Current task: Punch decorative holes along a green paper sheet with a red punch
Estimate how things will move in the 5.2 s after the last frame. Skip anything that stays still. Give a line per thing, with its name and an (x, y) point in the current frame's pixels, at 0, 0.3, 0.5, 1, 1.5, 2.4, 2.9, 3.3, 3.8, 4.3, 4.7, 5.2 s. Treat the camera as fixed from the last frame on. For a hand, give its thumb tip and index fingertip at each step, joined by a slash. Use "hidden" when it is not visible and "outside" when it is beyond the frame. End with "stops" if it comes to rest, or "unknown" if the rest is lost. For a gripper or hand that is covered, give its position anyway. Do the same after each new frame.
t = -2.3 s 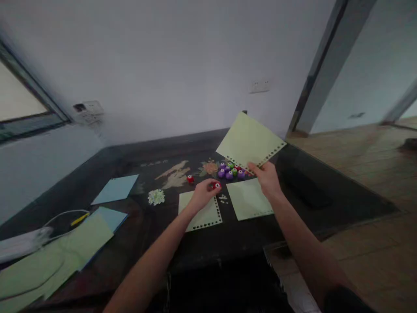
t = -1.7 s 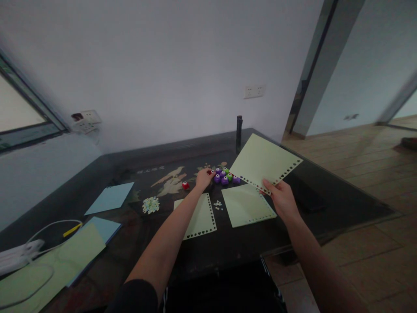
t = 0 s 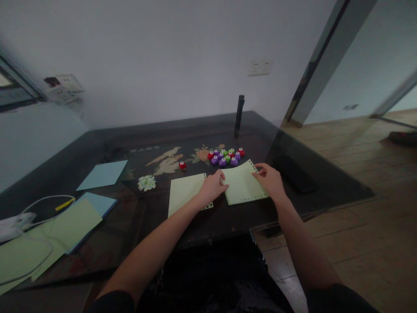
green paper sheet with punched edges: (188, 193) (188, 193) (188, 193) (188, 193) (188, 193) (188, 193) (188, 193) (181, 197) (177, 198) (166, 170) (159, 160) (132, 151)
left hand: (228, 187)/(226, 181) (219, 173)/(220, 169) (219, 169)/(220, 165) (219, 167)/(222, 164) (222, 168)/(225, 164) (227, 172)/(228, 166) (188, 168)/(191, 163) (181, 188)/(180, 177) (176, 181)/(176, 180) (166, 161)/(168, 161) (180, 171)/(181, 175) (165, 162)/(167, 160)
right hand: (254, 174)/(254, 168) (256, 174)/(256, 169) (256, 173)/(256, 169) (257, 176)/(255, 171) (254, 175)/(254, 171) (244, 170)/(244, 168) (223, 170)/(222, 167) (200, 183)/(198, 173) (198, 174)/(200, 170) (199, 163)/(198, 161) (202, 154)/(202, 156) (184, 164)/(184, 163)

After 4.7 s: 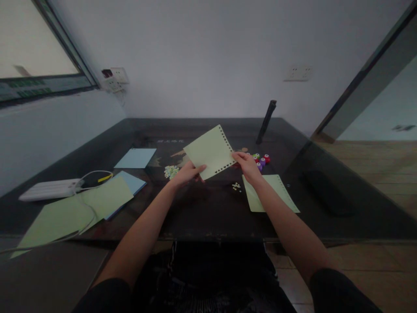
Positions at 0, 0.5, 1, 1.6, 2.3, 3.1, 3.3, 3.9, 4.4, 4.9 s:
green paper sheet with punched edges: (210, 152) (185, 141) (185, 142) (209, 147) (214, 149) (219, 155) stops
small red craft punch: (206, 162) (206, 162) (215, 166) (230, 173) stops
left hand: (207, 167)/(206, 171) (194, 156)/(195, 154) (196, 158)/(198, 156) (216, 168)/(216, 166) (219, 173)/(218, 171) (222, 177)/(223, 179) stops
right hand: (232, 154)/(229, 157) (209, 161)/(209, 160) unknown

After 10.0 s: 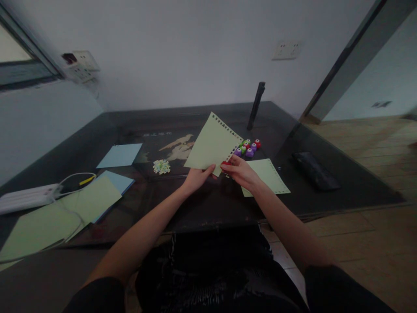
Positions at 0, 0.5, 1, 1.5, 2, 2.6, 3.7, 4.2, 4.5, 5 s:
green paper sheet with punched edges: (213, 144) (214, 145) (214, 145) (212, 143) (214, 144) (215, 145) (210, 142) (202, 140) stops
small red craft punch: (225, 165) (226, 165) (227, 164) (223, 163) (223, 162) (224, 163) (222, 165) (223, 161) (224, 160) (228, 157)
left hand: (215, 166)/(217, 169) (216, 167)/(218, 168) (215, 166)/(217, 170) (213, 164)/(216, 168) (212, 163)/(214, 166) (213, 164)/(215, 166) (213, 164)/(211, 157) (210, 161)/(209, 158) (211, 159)/(211, 158) (211, 161)/(211, 161)
right hand: (221, 168)/(223, 159) (222, 168)/(224, 158) (223, 165)/(225, 159) (224, 163)/(225, 157) (222, 164)/(226, 158) (222, 165)/(225, 161) (221, 166)/(223, 161) (223, 162)/(223, 156) stops

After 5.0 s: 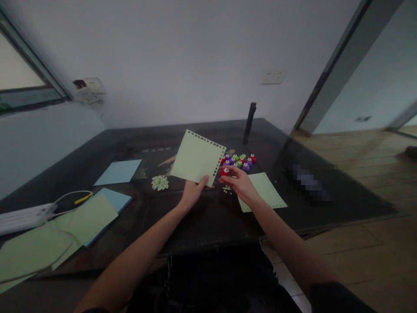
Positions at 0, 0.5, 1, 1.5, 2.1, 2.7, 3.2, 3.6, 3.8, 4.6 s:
green paper sheet with punched edges: (198, 158) (196, 159) (197, 159) (198, 160) (201, 159) (203, 163) (212, 173) stops
small red craft punch: (225, 172) (251, 152) (236, 168) hidden hidden (234, 170) stops
left hand: (209, 176)/(209, 176) (208, 176)/(208, 177) (207, 177)/(207, 179) (208, 178)/(207, 177) (209, 179)/(208, 177) (212, 180)/(212, 190) (208, 182)/(208, 182) (208, 186)/(208, 187) stops
right hand: (222, 176)/(223, 168) (246, 155)/(248, 149) (234, 172)/(234, 167) (228, 171)/(228, 170) (215, 176)/(219, 178) (216, 176)/(219, 179) (213, 179)/(216, 182) (211, 183)/(213, 185) stops

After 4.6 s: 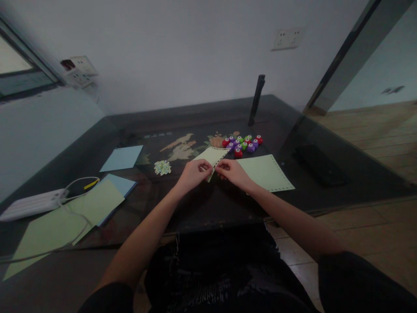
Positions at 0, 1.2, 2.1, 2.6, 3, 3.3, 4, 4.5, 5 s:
green paper sheet with punched edges: (213, 157) (213, 155) (215, 154) (217, 156) (230, 139) (243, 138) (243, 145) (244, 145) (230, 149)
left hand: (211, 171)/(212, 171) (212, 169)/(212, 171) (213, 168)/(214, 169) (211, 165)/(211, 166) (225, 176)/(226, 177) (230, 172)/(228, 173) (236, 177)/(235, 166) (217, 152)/(225, 155) (212, 151)/(210, 146)
right hand: (214, 170)/(216, 171) (214, 168)/(217, 170) (216, 166)/(219, 168) (221, 156)/(224, 158) (237, 143)/(239, 145) (249, 145)/(251, 146) (251, 147)/(252, 148) (250, 150)/(251, 150) (234, 166)/(236, 159)

